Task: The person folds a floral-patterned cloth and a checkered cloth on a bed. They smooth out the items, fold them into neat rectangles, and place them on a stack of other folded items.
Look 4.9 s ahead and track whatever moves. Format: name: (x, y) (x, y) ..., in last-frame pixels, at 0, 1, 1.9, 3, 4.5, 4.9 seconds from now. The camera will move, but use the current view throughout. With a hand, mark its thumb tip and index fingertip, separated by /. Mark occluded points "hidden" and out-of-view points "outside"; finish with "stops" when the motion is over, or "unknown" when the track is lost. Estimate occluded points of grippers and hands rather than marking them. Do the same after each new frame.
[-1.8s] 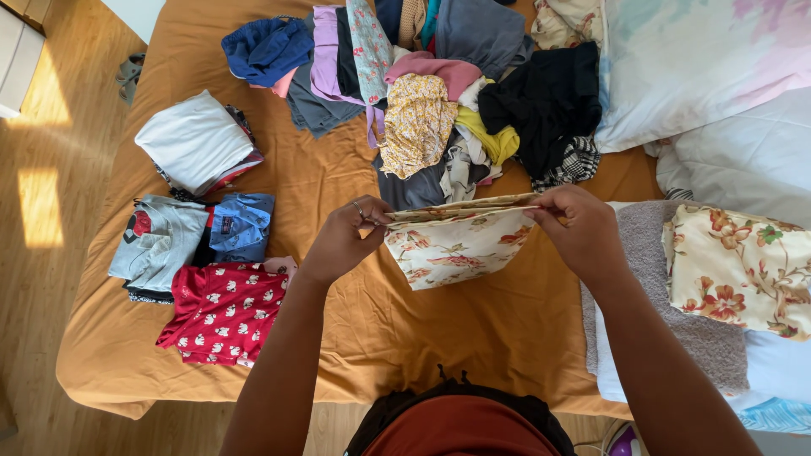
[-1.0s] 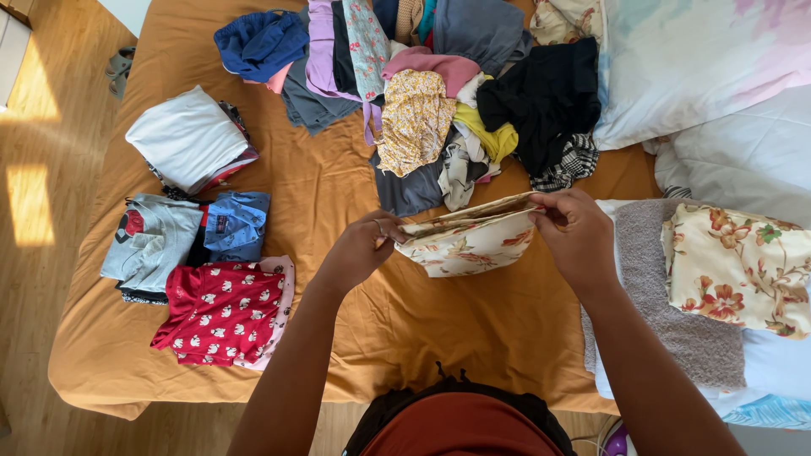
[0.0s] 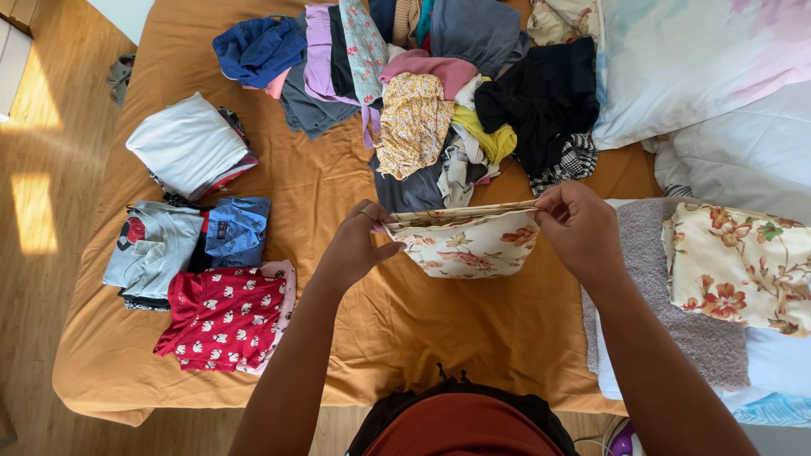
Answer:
cream floral cloth: (466, 242) (468, 281) (463, 295) (464, 290) (691, 246) (687, 259)
left hand: (395, 242)/(388, 225) (420, 346)/(429, 336) (418, 293)/(414, 285) (426, 308)/(415, 305) (637, 281)/(640, 248) (509, 262)/(497, 234)
right hand: (537, 215)/(539, 212) (524, 354)/(523, 353) (517, 305)/(515, 299) (496, 287)/(503, 288) (711, 243)/(743, 230) (719, 250)/(744, 235)

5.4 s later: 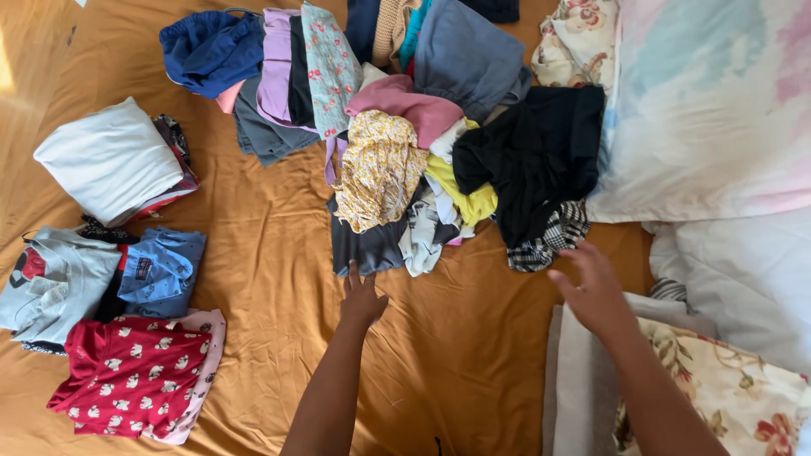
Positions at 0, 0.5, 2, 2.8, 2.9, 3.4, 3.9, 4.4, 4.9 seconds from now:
black and white checkered shirt: (553, 237) (553, 239) outside outside outside (306, 441) (355, 428) (442, 437) (439, 350)
left hand: (386, 297)/(372, 274) (384, 343)/(373, 319) (352, 420)/(363, 392) (322, 443)/(309, 455) (315, 435)/(302, 448) (231, 371)/(211, 360) outside/(356, 428) (318, 450)/(332, 410) (242, 375)/(250, 351)
right hand: (555, 276)/(565, 253) (537, 266)/(543, 252) outside/(395, 446) outside/(440, 439) outside/(418, 427) outside/(451, 434) outside/(364, 424) (576, 435)/(577, 414) (613, 414)/(616, 397)

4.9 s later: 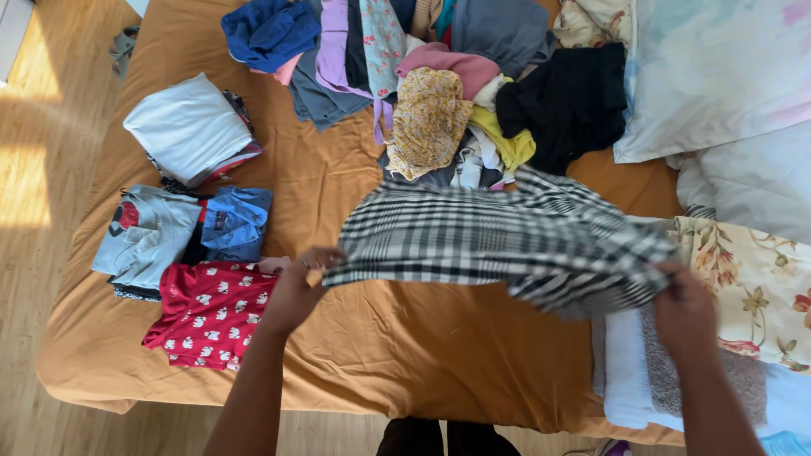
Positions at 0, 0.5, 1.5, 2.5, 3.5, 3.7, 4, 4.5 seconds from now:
black and white checkered shirt: (501, 243) (470, 297) (464, 291) (465, 292) (466, 321) stops
left hand: (333, 285)/(340, 262) (358, 339)/(356, 333) (359, 324)/(358, 314) (405, 264)/(419, 233) (376, 334)/(364, 325) (375, 335)/(363, 323) (380, 337)/(371, 328) (387, 338)/(371, 323)
right hand: (652, 285)/(652, 271) (577, 359)/(564, 353) (551, 317)/(564, 311) (532, 254)/(567, 252) (534, 372)/(532, 332) (546, 366)/(536, 328) (541, 360)/(535, 324) (543, 317)/(544, 292)

